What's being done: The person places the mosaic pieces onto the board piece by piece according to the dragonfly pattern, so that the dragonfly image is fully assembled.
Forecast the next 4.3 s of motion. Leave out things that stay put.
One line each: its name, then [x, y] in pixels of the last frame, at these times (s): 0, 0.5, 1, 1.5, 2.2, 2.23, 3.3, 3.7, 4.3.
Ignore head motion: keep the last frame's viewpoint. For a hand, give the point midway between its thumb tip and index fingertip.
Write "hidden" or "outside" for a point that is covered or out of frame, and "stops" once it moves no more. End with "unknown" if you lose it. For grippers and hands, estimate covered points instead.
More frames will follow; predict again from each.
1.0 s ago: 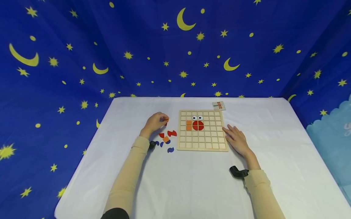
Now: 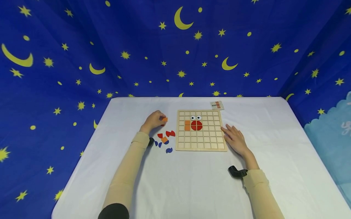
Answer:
orange square tile: [165, 120] [165, 120] [165, 119] [172, 118] [188, 118] [189, 118] [204, 121] stops
left hand: [164, 120] [164, 120] [164, 119] [171, 118] [189, 119] [189, 119] [204, 123] stops

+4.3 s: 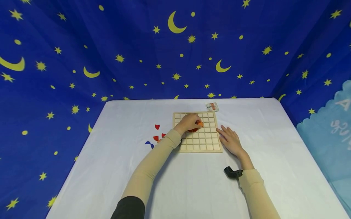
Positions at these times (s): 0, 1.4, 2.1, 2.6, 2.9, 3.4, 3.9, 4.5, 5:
orange square tile: hidden hidden [160, 143] [161, 142] [160, 142] [160, 142] [166, 135] [181, 128] [193, 126]
left hand: [201, 126] [179, 122] [157, 146] [159, 144] [159, 144] [158, 143] [163, 138] [178, 130] [191, 130]

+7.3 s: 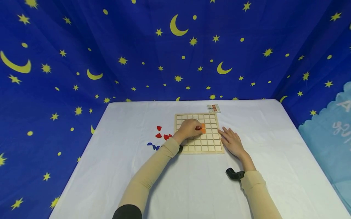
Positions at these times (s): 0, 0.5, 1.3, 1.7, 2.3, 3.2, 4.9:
red quarter-circle tile: [159, 136] [159, 136] [159, 136] [159, 136] [159, 134] [160, 133] [161, 128]
left hand: [199, 132] [186, 126] [157, 127] [157, 133] [159, 135] [160, 135] [161, 129]

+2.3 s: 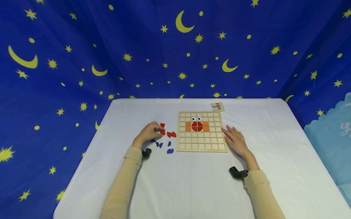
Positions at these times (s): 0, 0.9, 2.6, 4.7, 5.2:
red quarter-circle tile: [162, 132] [164, 131] [165, 125] [182, 123] [183, 123]
left hand: [162, 133] [164, 133] [165, 127] [183, 125] [183, 125]

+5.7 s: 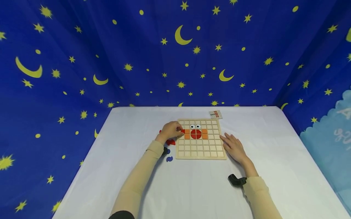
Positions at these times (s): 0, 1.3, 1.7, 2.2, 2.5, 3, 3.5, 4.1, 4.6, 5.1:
left hand: [182, 132] [181, 133] [175, 129] [163, 129] [159, 131] [160, 134] [160, 134] [161, 134] [161, 133] [163, 132]

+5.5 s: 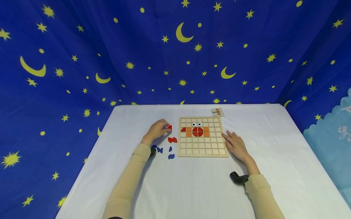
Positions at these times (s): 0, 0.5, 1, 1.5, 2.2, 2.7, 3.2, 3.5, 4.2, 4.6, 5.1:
red quarter-circle tile: [169, 127] [178, 129] [182, 132] [183, 133] stops
left hand: [169, 129] [178, 131] [182, 133] [183, 134] [184, 135] [178, 130] [170, 140] [170, 142] [167, 135] stops

